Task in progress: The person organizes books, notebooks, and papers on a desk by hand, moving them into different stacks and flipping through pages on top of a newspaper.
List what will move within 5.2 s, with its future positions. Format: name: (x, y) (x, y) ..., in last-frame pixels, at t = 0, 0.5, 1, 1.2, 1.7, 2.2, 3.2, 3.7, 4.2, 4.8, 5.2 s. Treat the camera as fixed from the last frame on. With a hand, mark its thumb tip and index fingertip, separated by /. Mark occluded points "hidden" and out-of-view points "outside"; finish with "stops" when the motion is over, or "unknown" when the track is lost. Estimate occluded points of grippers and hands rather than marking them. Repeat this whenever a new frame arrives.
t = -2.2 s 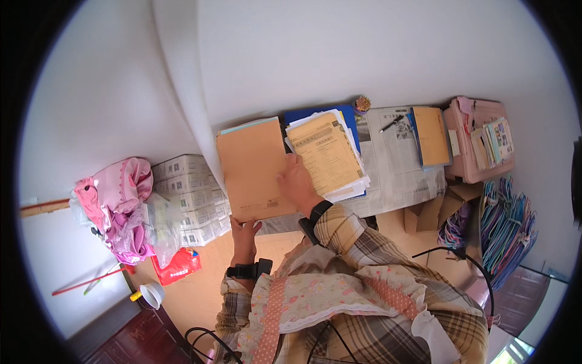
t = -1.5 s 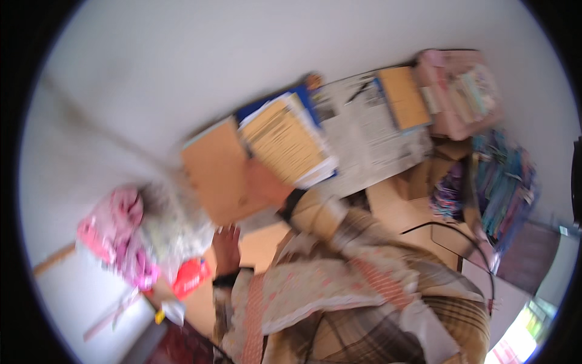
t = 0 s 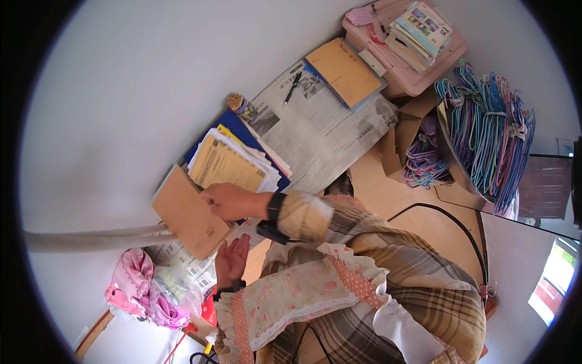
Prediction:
tan notebook with blue spine: (343, 73) (343, 73) (340, 78) (325, 91) (307, 116) (313, 129) (276, 137) (249, 179) hidden hidden hidden
gray-blue notebook: hidden (368, 22) (368, 22) (368, 22) (354, 54) (343, 60) (330, 118) (300, 159) (196, 251) (214, 267) (218, 254)
left hand: (223, 240)/(236, 235) (285, 182)/(294, 179) (319, 123)/(319, 125) (320, 117)/(320, 120) (299, 144)/(300, 143) (306, 159)/(306, 155) (302, 165)/(308, 159) (273, 182)/(289, 159) (217, 247)/(215, 226) (223, 269)/(223, 245) (227, 263)/(230, 245)
right hand: (213, 205)/(206, 196) (348, 111)/(343, 115) (345, 121)/(341, 123) (344, 137)/(339, 137) (360, 104)/(359, 111) (356, 91)/(352, 96) (361, 168)/(350, 161) (351, 188)/(341, 167) (296, 223)/(296, 223) (245, 218)/(238, 225) (257, 238)/(255, 218)

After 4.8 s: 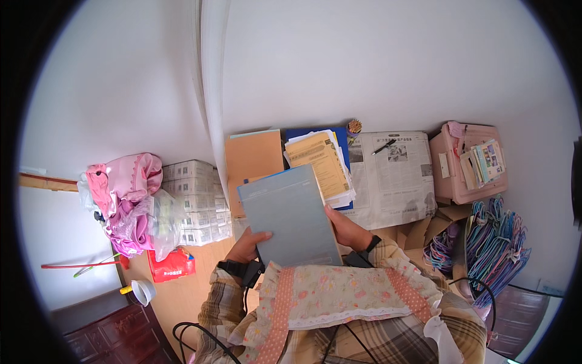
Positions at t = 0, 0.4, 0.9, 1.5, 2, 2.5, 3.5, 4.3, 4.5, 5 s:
gray-blue notebook: (291, 221) (295, 214) (266, 174) (263, 170) stops
stack of papers with yellowish top sheet: (320, 164) (320, 164) (320, 164) (320, 164) (320, 164) (320, 164) (316, 168) (332, 178) (365, 182) (379, 180)
left hand: (272, 231)/(275, 215) (278, 229)/(282, 219) (246, 201)/(236, 187) (248, 199)/(236, 182) (245, 200)/(234, 182) (307, 187)/(289, 174) (307, 183)/(299, 183) (321, 189)/(316, 181) (359, 196)/(353, 185) (372, 182)/(369, 180)
right hand: (327, 205)/(308, 208) (323, 225)/(323, 212) (279, 190)/(286, 178) (276, 189)/(286, 176) (424, 295)/(426, 280) (367, 157)/(370, 151) (321, 164)/(333, 159) (338, 175)/(345, 171) (373, 186)/(379, 177) (387, 179)/(384, 179)

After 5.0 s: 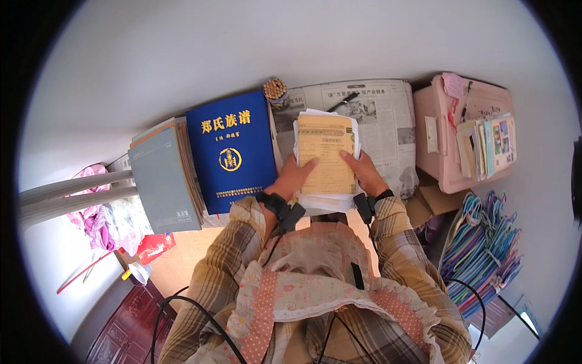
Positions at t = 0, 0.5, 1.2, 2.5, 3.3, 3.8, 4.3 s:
stack of papers with yellowish top sheet: (326, 158) (318, 150) (303, 142) (301, 140) stops
left hand: (316, 160)/(315, 155) (307, 158)/(289, 150) (307, 193)/(308, 189) (303, 173)/(307, 168) (307, 181)/(316, 181) (314, 183)/(316, 177) (312, 181)/(316, 178)
right hand: (342, 153)/(340, 149) (332, 145)/(341, 136) (314, 138)/(338, 124) (328, 135)/(339, 128) (338, 119)/(344, 115) (321, 159)/(331, 153) (322, 153)/(333, 146)

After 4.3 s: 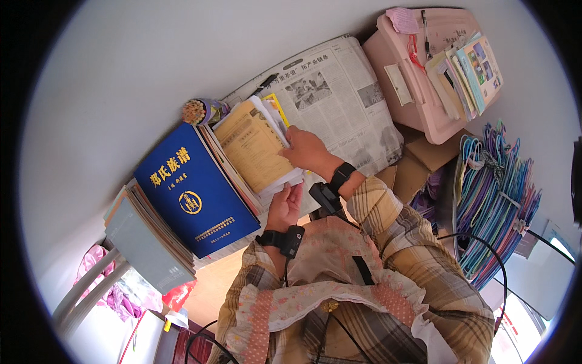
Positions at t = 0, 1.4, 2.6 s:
left hand: (286, 184)/(291, 178) (272, 184)/(279, 178) (253, 169)/(262, 178)
right hand: (283, 152)/(292, 139) (279, 122)/(280, 108) (283, 136)/(294, 134)

